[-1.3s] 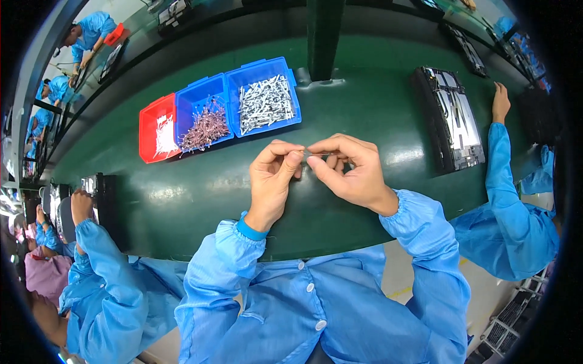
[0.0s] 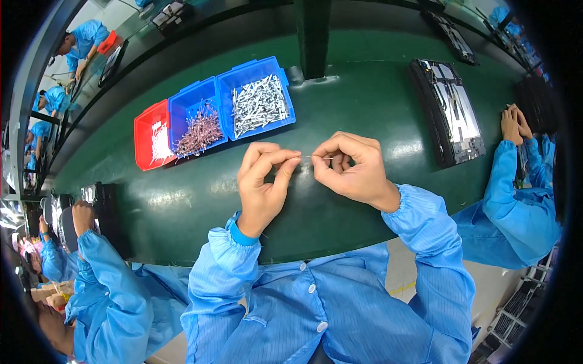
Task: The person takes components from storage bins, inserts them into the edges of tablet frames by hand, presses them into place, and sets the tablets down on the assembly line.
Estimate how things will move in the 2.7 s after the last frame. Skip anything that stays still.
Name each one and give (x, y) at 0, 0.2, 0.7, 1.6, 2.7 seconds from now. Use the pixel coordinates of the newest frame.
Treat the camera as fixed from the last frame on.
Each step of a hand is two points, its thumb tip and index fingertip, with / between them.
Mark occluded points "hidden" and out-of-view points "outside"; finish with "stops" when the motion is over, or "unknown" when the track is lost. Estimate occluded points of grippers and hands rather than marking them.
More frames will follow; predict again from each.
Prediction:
small thin metal component: (306, 157) (306, 151) (347, 155) (370, 141) (326, 170)
black tablet frame with silver panel: (451, 38) (451, 38) (451, 38) (428, 17) (379, 179)
left hand: (295, 160)/(294, 154) (289, 156)/(289, 151) (337, 157)/(338, 153) (358, 144)/(358, 142) (313, 174)/(312, 171)
right hand: (315, 161)/(318, 157) (323, 154)/(327, 150) (461, 36)/(452, 32) (443, 26)/(441, 33) (377, 236)/(368, 228)

